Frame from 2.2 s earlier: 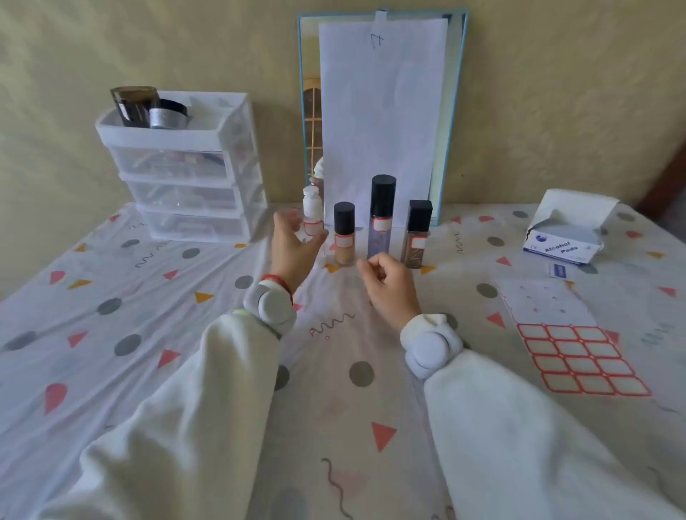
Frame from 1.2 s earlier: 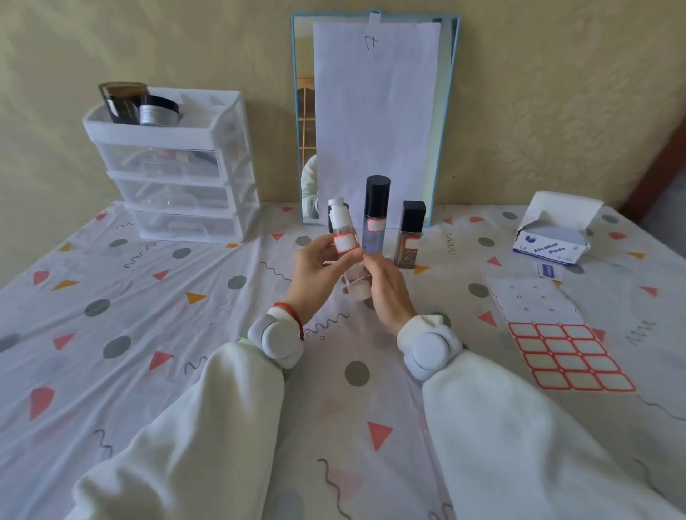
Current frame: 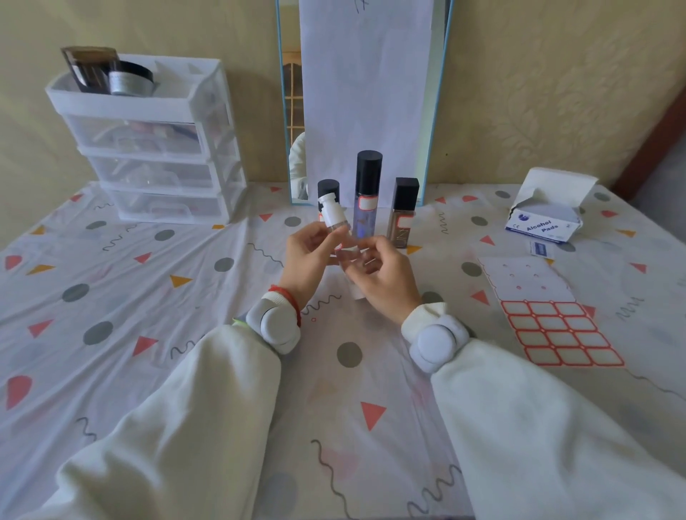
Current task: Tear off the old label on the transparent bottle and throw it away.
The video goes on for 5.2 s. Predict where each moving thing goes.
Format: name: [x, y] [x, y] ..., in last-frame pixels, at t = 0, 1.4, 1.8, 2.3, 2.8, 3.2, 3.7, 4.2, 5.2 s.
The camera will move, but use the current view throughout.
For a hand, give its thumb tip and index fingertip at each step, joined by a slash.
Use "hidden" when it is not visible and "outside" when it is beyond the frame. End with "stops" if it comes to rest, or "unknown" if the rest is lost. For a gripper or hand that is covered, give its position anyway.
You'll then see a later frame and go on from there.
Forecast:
clear pump bottle with white top: [345, 244] [352, 237] [355, 238] [353, 239] [355, 239] [364, 233] [356, 238] [366, 236] [354, 241]
left hand: [343, 230]/[347, 236] [340, 233]/[335, 237] [336, 241]/[340, 243] [333, 243]/[338, 246] [334, 242]/[339, 246] [336, 240]/[345, 241] [340, 244]/[342, 248] stops
right hand: [343, 259]/[354, 248] [345, 259]/[358, 237] [348, 261]/[363, 234] [349, 260]/[363, 231] [353, 259]/[364, 232] [356, 254]/[363, 235] [353, 257]/[366, 228] [360, 243]/[366, 234] [348, 255]/[359, 233]

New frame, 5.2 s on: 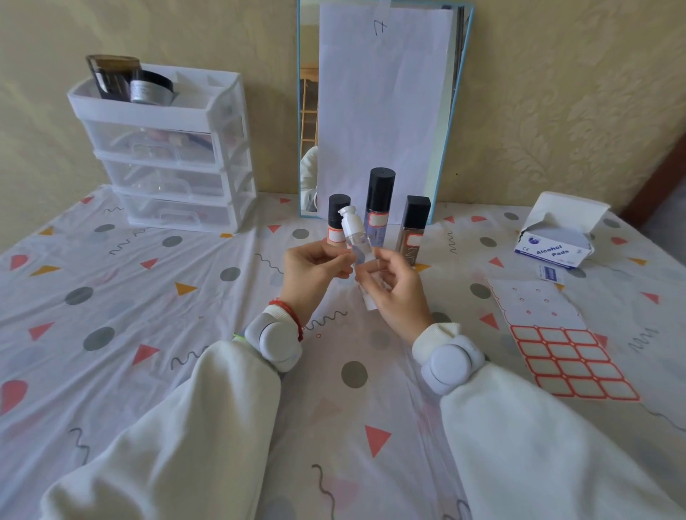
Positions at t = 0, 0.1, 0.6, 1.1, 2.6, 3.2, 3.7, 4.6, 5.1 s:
old white label with red border: hidden hidden [363, 238] [374, 256] [378, 259] hidden hidden hidden [375, 261]
left hand: [353, 258]/[352, 260] [356, 258]/[355, 256] [367, 257]/[370, 252] [371, 270]/[356, 249] [376, 282]/[358, 264] [372, 282]/[356, 264] [375, 281]/[363, 259] [365, 272]/[355, 251] [362, 275]/[355, 252]
right hand: [356, 271]/[368, 249] [356, 269]/[369, 249] [368, 259]/[358, 250] [385, 244]/[371, 248] [380, 263]/[374, 263] [380, 261]/[374, 260] [383, 265]/[378, 263] [374, 258]/[370, 260] [374, 263]/[370, 263]

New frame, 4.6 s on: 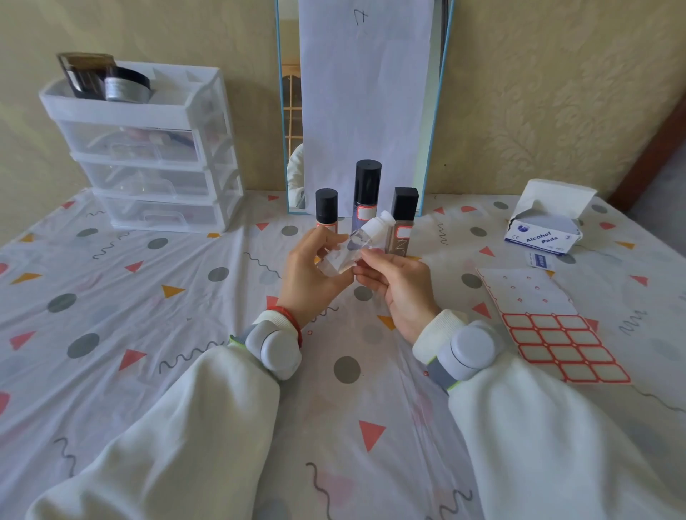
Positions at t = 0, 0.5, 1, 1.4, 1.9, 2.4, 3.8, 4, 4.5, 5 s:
left hand: [355, 266]/[343, 245] [352, 270]/[343, 246] [358, 271]/[345, 248] [360, 271]/[347, 252] [359, 270]/[345, 249] [354, 268]/[344, 251] [350, 264]/[346, 250] [350, 262]/[349, 247] [349, 259]/[350, 249] [347, 252]/[354, 252]

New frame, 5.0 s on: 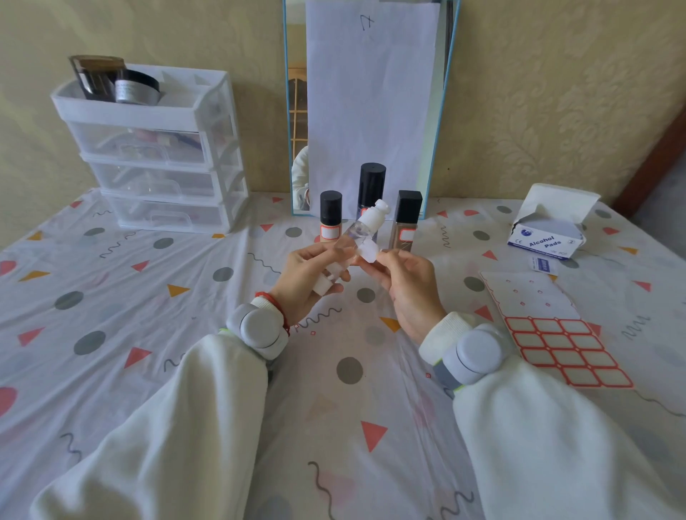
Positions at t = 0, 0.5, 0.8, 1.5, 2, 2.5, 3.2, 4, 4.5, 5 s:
clear pump bottle with white top: [349, 247] [354, 241] [356, 241] [347, 234] [354, 240] [357, 245] [358, 255] [361, 250] [365, 256] [364, 255]
old white label with red border: [368, 250] [369, 248] [372, 244] [382, 242] [386, 245] [383, 243] [372, 253] [395, 240] [391, 246] [379, 247]
left hand: [350, 254]/[358, 254] [357, 265]/[356, 251] [357, 265]/[357, 247] [349, 259]/[349, 249] [361, 264]/[358, 250] [363, 265]/[362, 252] [368, 274]/[365, 252] [363, 264]/[362, 269] [371, 270]/[371, 265] [355, 250]/[348, 259]
right hand: [374, 253]/[363, 256] [378, 247]/[369, 250] [365, 248]/[363, 255] [372, 247]/[371, 252] [380, 250]/[382, 252] [379, 248]/[379, 255] [370, 258]/[373, 257] [386, 241]/[374, 250] [385, 237]/[346, 251] [372, 251]/[366, 262]

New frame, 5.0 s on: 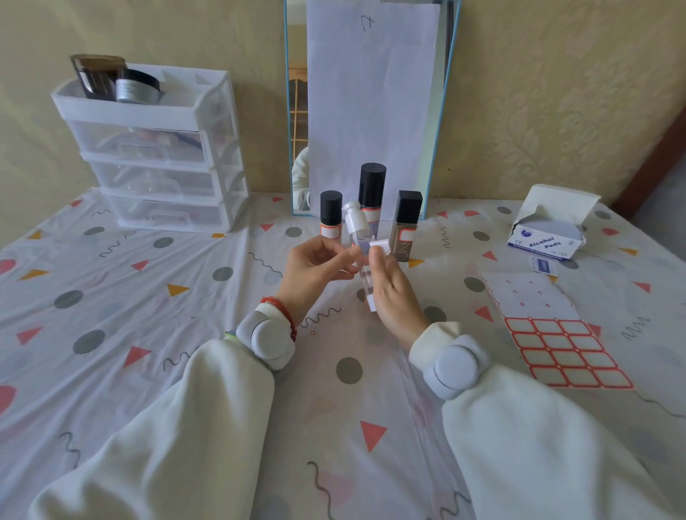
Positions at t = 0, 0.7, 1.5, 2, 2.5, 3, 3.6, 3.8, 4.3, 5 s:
clear pump bottle with white top: [364, 255] [360, 251] [360, 258] [355, 253] [355, 258] [365, 254] [358, 259] [355, 259] [360, 258] [374, 243]
old white label with red border: [379, 247] [363, 255] [377, 249] [358, 256] [375, 248] [400, 240] [371, 251] [363, 257] [357, 260] [346, 251]
left hand: [355, 250]/[348, 259] [346, 259]/[350, 260] [343, 257]/[345, 262] [342, 259]/[346, 265] [340, 261]/[347, 267] [348, 258]/[353, 261] [340, 255]/[346, 258] [346, 261]/[349, 263] [354, 259]/[358, 264] [342, 251]/[344, 259]
right hand: [372, 251]/[366, 262] [359, 258]/[362, 257] [368, 250]/[354, 269] [355, 261]/[363, 259] [368, 252]/[364, 271] [390, 237]/[349, 263] [366, 252]/[361, 267] [356, 259]/[358, 269] [352, 263]/[362, 260] [358, 255]/[372, 250]

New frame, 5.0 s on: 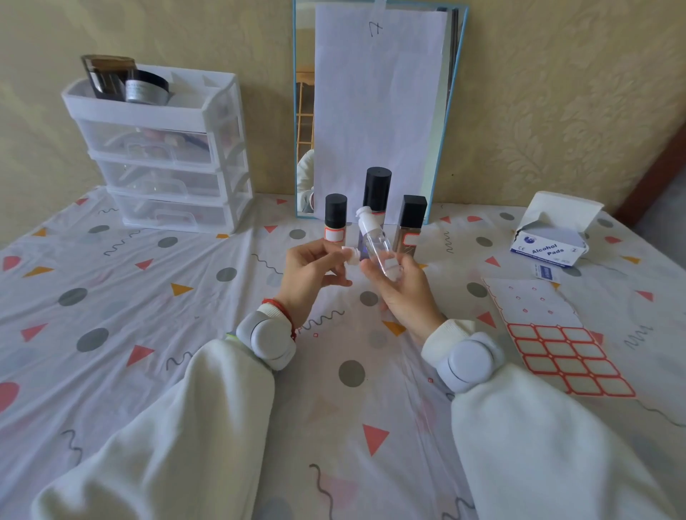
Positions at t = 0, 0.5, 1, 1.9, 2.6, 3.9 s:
clear pump bottle with white top: [378, 247] [383, 250] [379, 264] [380, 266] [380, 267] [378, 254]
old white label with red border: [350, 254] [352, 255] [366, 267] [365, 268] [366, 269] [361, 263]
left hand: [346, 254]/[348, 262] [347, 254]/[351, 257] [362, 266]/[370, 267] [362, 269]/[372, 269] [363, 269]/[371, 268] [356, 263]/[366, 263]
right hand: [363, 258]/[376, 254] [392, 244]/[368, 250] [388, 251]/[367, 251] [377, 266]/[359, 255] [383, 260]/[365, 255] [373, 253]/[375, 237]

